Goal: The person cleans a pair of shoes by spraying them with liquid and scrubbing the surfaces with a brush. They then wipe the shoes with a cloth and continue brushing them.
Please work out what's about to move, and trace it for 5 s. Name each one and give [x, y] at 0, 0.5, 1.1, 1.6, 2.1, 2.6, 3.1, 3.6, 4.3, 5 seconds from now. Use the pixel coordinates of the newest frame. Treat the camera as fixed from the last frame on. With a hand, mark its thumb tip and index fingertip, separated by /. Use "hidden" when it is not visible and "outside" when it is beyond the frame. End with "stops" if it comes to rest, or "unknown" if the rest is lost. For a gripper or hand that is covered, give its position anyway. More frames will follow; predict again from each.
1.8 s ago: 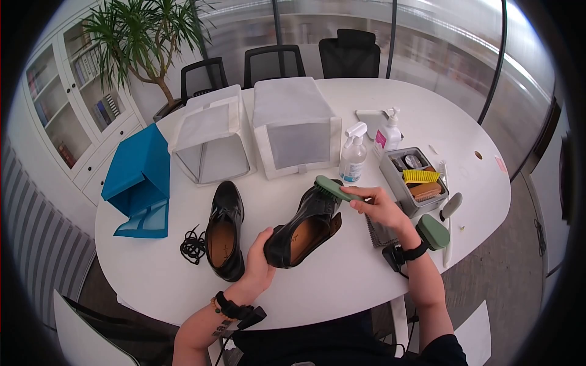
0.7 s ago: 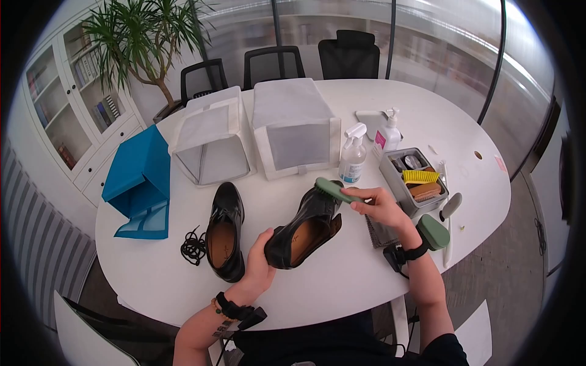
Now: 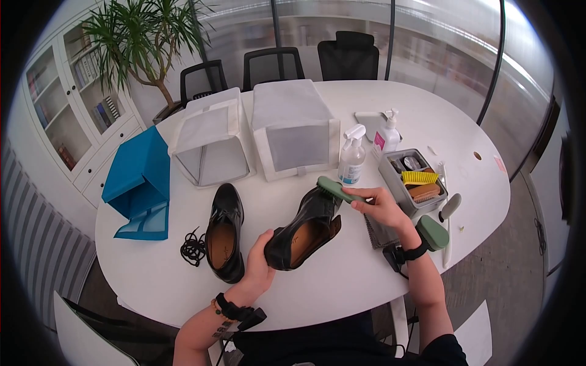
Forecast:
green long-handled shoe brush: [341, 192] [336, 195] [337, 195] [341, 190] [337, 196] [338, 195] [330, 242] [331, 222] [333, 218] [343, 191]
left hand: [269, 231]/[282, 231] [268, 231]/[284, 231] [270, 231]/[284, 232] [268, 231]/[284, 232] [270, 231]/[284, 232] [277, 234]/[285, 234] [283, 238]/[284, 234] [285, 240]/[286, 234] [286, 240]/[287, 235] [265, 230]/[281, 232]
right hand: [352, 203]/[344, 188] [350, 209]/[341, 194] [351, 207]/[342, 194] [351, 203]/[343, 188] [351, 207]/[342, 192] [350, 209]/[340, 194] [351, 245]/[334, 234] [349, 236]/[334, 222] [350, 231]/[336, 216] [353, 207]/[345, 192]

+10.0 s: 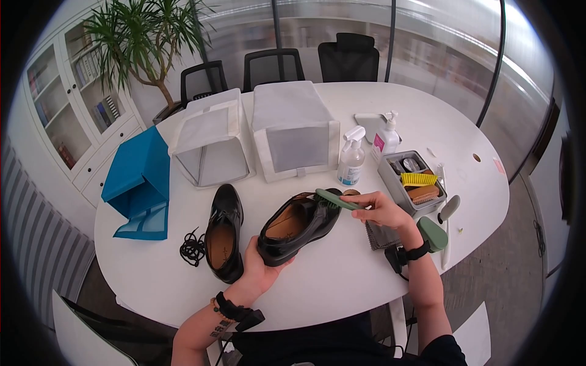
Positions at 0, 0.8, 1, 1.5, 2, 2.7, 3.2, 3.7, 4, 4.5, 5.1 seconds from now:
black leather shoe: [298, 226] [299, 226] [299, 225] [299, 226] [300, 223] [292, 215] stops
green long-handled shoe brush: [340, 200] [345, 197] [346, 196] [343, 197] [347, 193] [347, 189] [343, 194] [337, 215] [346, 195] stops
right hand: [352, 214]/[341, 197] [353, 210]/[346, 192] [352, 214]/[345, 196] [354, 209]/[347, 191] [354, 208]/[347, 192] [354, 205]/[347, 187] [353, 212]/[343, 191] [354, 223]/[339, 203] [356, 212]/[345, 191] stops

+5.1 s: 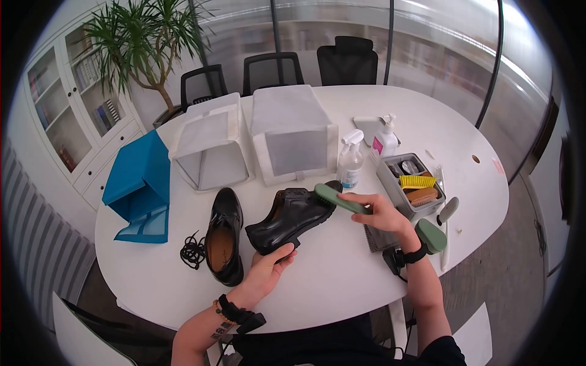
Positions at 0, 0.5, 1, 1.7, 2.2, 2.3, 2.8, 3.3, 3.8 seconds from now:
green long-handled shoe brush: [342, 200] [326, 216] [329, 205] [325, 205] [327, 207] [320, 218] [325, 217] [344, 201] [342, 203]
right hand: [353, 218]/[341, 194] [341, 231]/[326, 207] [338, 229]/[325, 202] [335, 228]/[321, 200] [338, 228]/[325, 201] [334, 234]/[320, 209] [338, 234]/[324, 214] [355, 218]/[342, 199] [357, 219]/[345, 199]

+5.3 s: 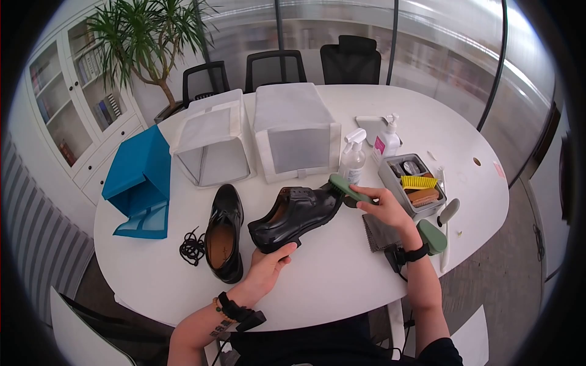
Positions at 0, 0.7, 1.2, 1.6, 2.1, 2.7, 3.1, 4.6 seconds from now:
green long-handled shoe brush: [350, 190] [325, 213] [314, 230] [309, 240] [303, 251] [301, 244] [298, 250] [302, 235]
left hand: [293, 247]/[287, 236] [294, 248]/[289, 238] [294, 248]/[289, 238] [294, 249]/[291, 238] [298, 256]/[294, 242] [299, 255]/[297, 245] [302, 258]/[300, 245] [299, 251]/[297, 240]
right hand: [358, 206]/[350, 187] [335, 231]/[322, 209] [330, 244]/[312, 225] [327, 253]/[308, 234] [324, 260]/[307, 250] [321, 247]/[309, 229] [319, 253]/[305, 237] [320, 248]/[304, 234]

